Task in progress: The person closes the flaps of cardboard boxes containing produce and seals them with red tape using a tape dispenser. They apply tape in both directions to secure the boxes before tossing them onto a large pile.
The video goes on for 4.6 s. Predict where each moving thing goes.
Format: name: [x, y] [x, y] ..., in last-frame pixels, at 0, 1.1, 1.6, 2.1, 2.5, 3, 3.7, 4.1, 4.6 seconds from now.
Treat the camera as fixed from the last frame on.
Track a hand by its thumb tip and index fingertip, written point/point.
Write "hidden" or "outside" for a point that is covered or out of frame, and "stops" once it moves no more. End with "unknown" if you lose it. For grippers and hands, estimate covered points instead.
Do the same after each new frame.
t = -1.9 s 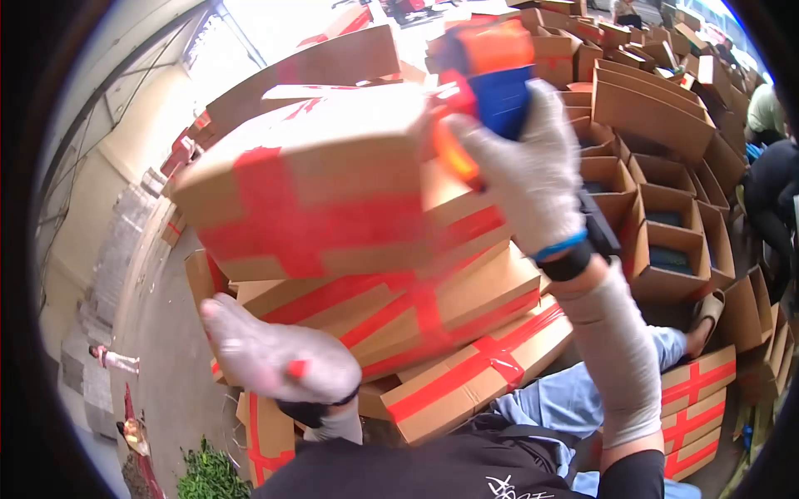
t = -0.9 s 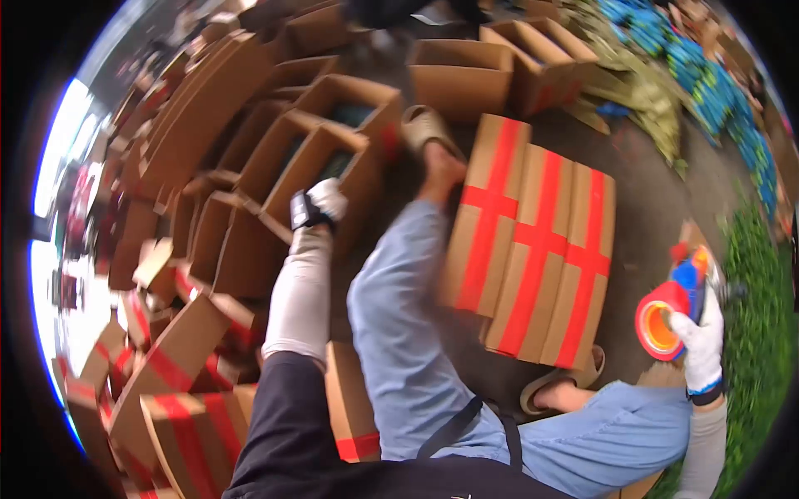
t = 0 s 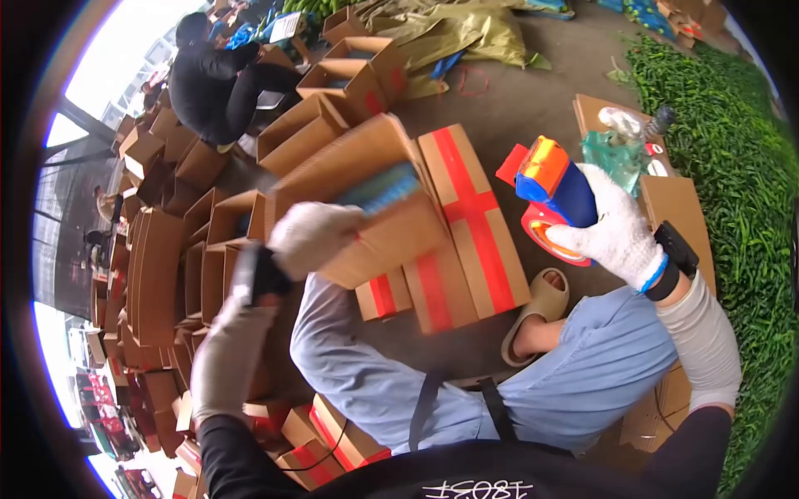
blue and orange tape dispenser with red tape: [552, 200] [516, 212] [532, 221] [721, 241] [698, 279] [683, 302] [503, 118] [417, 65] [120, 234]
cardboard produce box: [360, 202] [375, 195] [375, 195] [374, 192] [375, 178] [362, 175] stops
long cardboard box with red tape cross: [381, 287] [381, 287] [381, 287] [341, 222] [351, 215] [352, 207] [352, 185] stops
long cardboard box with red tape cross: [437, 268] [437, 268] [437, 268] [415, 207] [416, 202] [406, 198] [389, 161] stops
small folding stool: hidden [481, 381] [481, 381] hidden hidden hidden [481, 389] [453, 308] [385, 303]
left hand: [354, 241]/[348, 228] [445, 272]/[452, 270] [394, 275]/[398, 269] [427, 259]/[427, 247] [405, 262]/[403, 259] [407, 261]/[403, 255] [482, 396]/[483, 395] [478, 263]/[482, 253] [362, 173]/[345, 156]
right hand: [552, 233]/[561, 177] [503, 228]/[522, 222] [522, 219]/[535, 212] [735, 251]/[733, 207] [704, 293]/[721, 256] [689, 321]/[709, 277] [531, 119]/[516, 92] [415, 83]/[419, 66] [370, 173]/[339, 131]

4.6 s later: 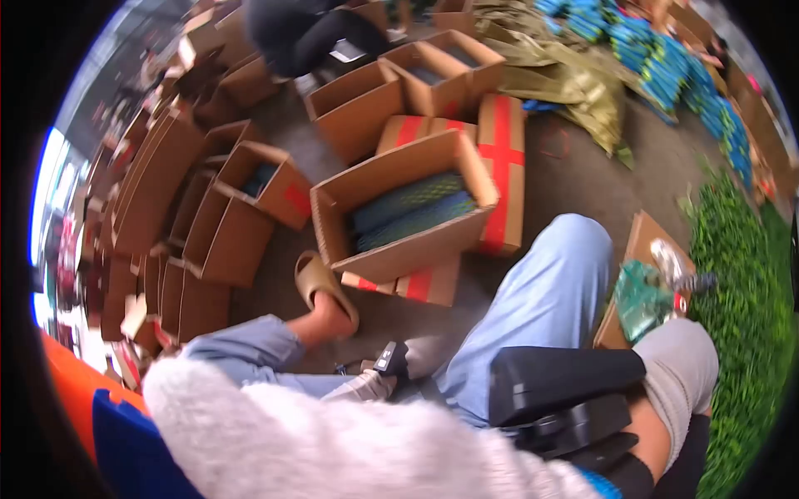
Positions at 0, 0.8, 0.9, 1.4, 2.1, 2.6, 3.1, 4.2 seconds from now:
blue and orange tape dispenser with red tape: [106, 430] [494, 158] [472, 175] [457, 166] [441, 207] [417, 161] [396, 168] [389, 176]
cardboard produce box: [402, 208] [400, 192] [398, 197] [349, 208] [392, 206] [391, 202] [368, 206] [412, 203]
small folding stool: [372, 372] [395, 344] stops
left hand: [408, 221]/[399, 190] [327, 212]/[325, 181] [337, 211]/[332, 183] [385, 223]/[374, 227] [393, 205]/[374, 170] [381, 209]/[369, 184] [364, 165]/[376, 157] [379, 191]/[364, 161]
right hand: [442, 411]/[422, 287] [502, 176]/[502, 134] [477, 197]/[480, 149] [462, 175]/[452, 138] [455, 226]/[437, 176] [427, 186]/[416, 141] [409, 191]/[395, 152] [419, 186]/[412, 163]

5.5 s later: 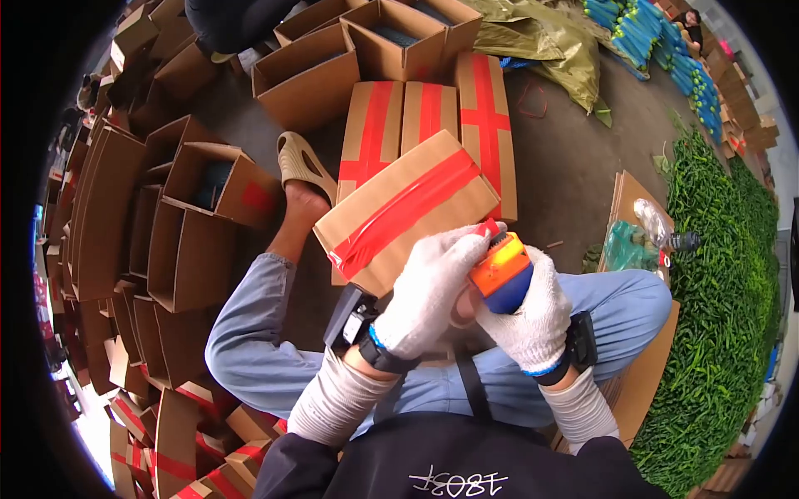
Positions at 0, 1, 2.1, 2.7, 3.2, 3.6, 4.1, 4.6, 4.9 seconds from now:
blue and orange tape dispenser with red tape: [502, 272] [468, 268] [374, 150] [409, 227] [441, 206] [444, 61] [210, 478] [541, 183] [619, 195]
cardboard produce box: [407, 210] [417, 226] [360, 175] [355, 152] [358, 146] [374, 148] outside hidden hidden
left hand: [481, 231]/[499, 235] [397, 188]/[406, 183] [327, 151]/[339, 128] [306, 120]/[317, 110] [270, 160]/[290, 148] [296, 193]/[299, 189] [347, 469]/[356, 464] [269, 125]/[252, 96] [314, 88]/[304, 77]
right hand: [477, 298]/[517, 249] [449, 284]/[481, 249] [354, 159]/[395, 137] [410, 244]/[429, 229] [430, 205]/[436, 199] [441, 74]/[441, 68] [235, 493]/[201, 464] [542, 210]/[544, 149] [610, 231]/[634, 181]

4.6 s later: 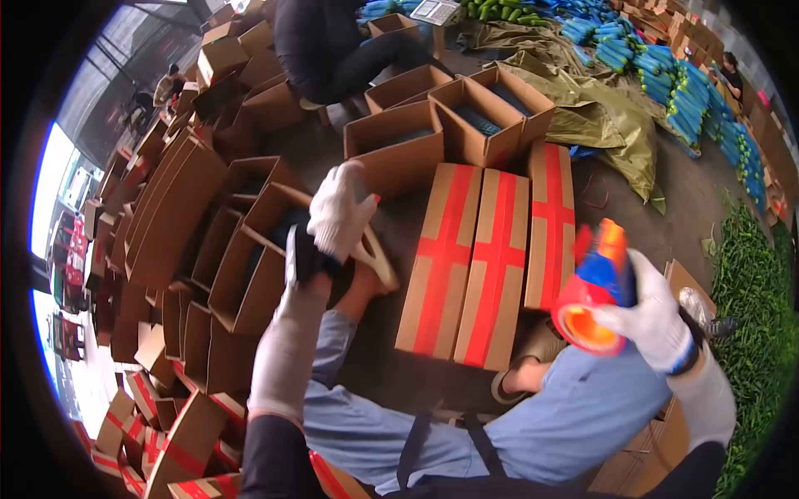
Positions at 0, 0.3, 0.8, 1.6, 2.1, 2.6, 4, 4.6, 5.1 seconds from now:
blue and orange tape dispenser with red tape: [595, 289] [658, 292] [634, 279] [573, 264] [612, 264] [549, 239] [517, 258] [571, 285] [566, 347]
cardboard produce box: [393, 147] [398, 141] [424, 153] [504, 270] [506, 260] [496, 272] [493, 274] [498, 269] [464, 282]
left hand: [372, 197]/[360, 167] [402, 160]/[394, 147] [420, 200]/[419, 190] [491, 300]/[463, 293] [492, 252]/[501, 209] [495, 283]/[483, 246] [424, 256]/[407, 240] [508, 249]/[495, 214] [420, 270]/[412, 268]
right hand: [594, 312]/[601, 260] [647, 325]/[672, 279] [623, 309]/[647, 261] [568, 292]/[582, 243] [610, 290]/[612, 239] [550, 272]/[550, 216] [527, 282]/[523, 240] [578, 300]/[573, 274] [561, 365]/[570, 328]

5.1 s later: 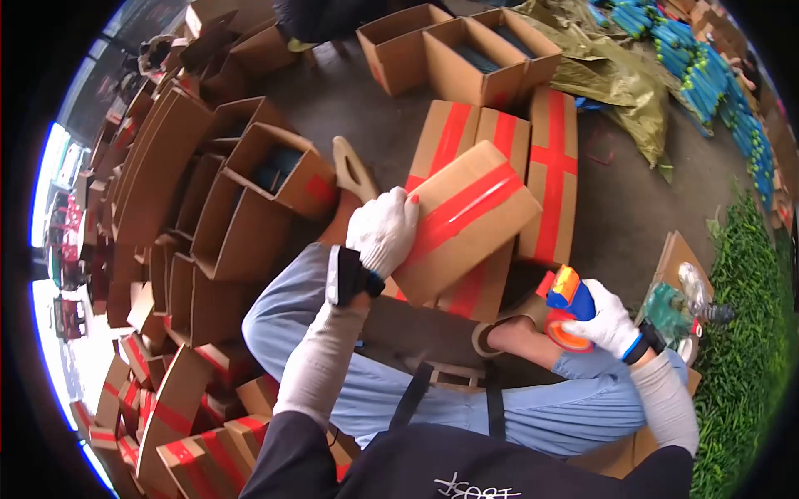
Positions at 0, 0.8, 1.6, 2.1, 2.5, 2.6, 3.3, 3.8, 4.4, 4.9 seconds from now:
blue and orange tape dispenser with red tape: [568, 306] [508, 289] [456, 193] [504, 306] [452, 162] [444, 150] [463, 214] [522, 69] [197, 421] [701, 239]
cardboard produce box: [459, 222] [452, 219] [440, 204] [460, 196] [432, 160] [422, 154] [427, 133] [423, 144] outside hidden
left hand: [409, 205]/[401, 203] [405, 142]/[427, 154] [411, 175]/[414, 155] [430, 171]/[447, 154] [401, 132]/[415, 119] [400, 125]/[412, 102] [350, 104]/[354, 113] [364, 174]/[373, 174] [376, 429]/[392, 428] [434, 70]/[449, 55]
right hand: [562, 326]/[574, 285] [492, 317]/[525, 275] [459, 225]/[485, 201] [488, 330]/[519, 297] [441, 179]/[473, 160] [423, 156]/[463, 141] [445, 198]/[458, 206] [513, 86]/[518, 85] [225, 441]/[199, 399] [696, 252]/[698, 220]

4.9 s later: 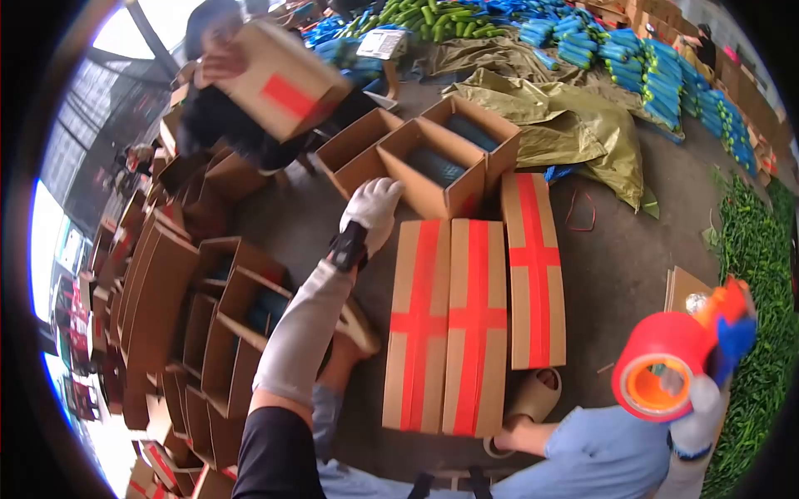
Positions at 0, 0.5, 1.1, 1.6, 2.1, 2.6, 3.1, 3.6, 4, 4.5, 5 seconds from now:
blue and orange tape dispenser with red tape: [687, 349] [659, 338] [633, 384] [542, 387] [553, 391] [542, 384] [497, 392] [477, 385] [472, 388] [607, 381] [584, 404]
cardboard produce box: [432, 168] [428, 156] [464, 371] [472, 392] [471, 380] [463, 387] [443, 396] [443, 396] [447, 395] [485, 393] [478, 408]
left hand: [389, 209]/[400, 189] [429, 168]/[434, 160] [494, 431]/[495, 420] [452, 443]/[425, 419] [462, 365]/[460, 328] [463, 378]/[446, 341] [437, 416]/[457, 388] [357, 349]/[366, 346] [394, 355]/[380, 333] [446, 356]/[425, 321] [444, 353]/[429, 350]
right hand: [677, 374]/[685, 321] [651, 380]/[673, 303] [636, 403]/[649, 350] [537, 418]/[549, 364] [549, 424]/[562, 369] [529, 412]/[539, 362] [497, 420]/[493, 372] [484, 410]/[482, 366] [484, 411]/[476, 375] [618, 401]/[614, 368] [575, 414]/[587, 394]

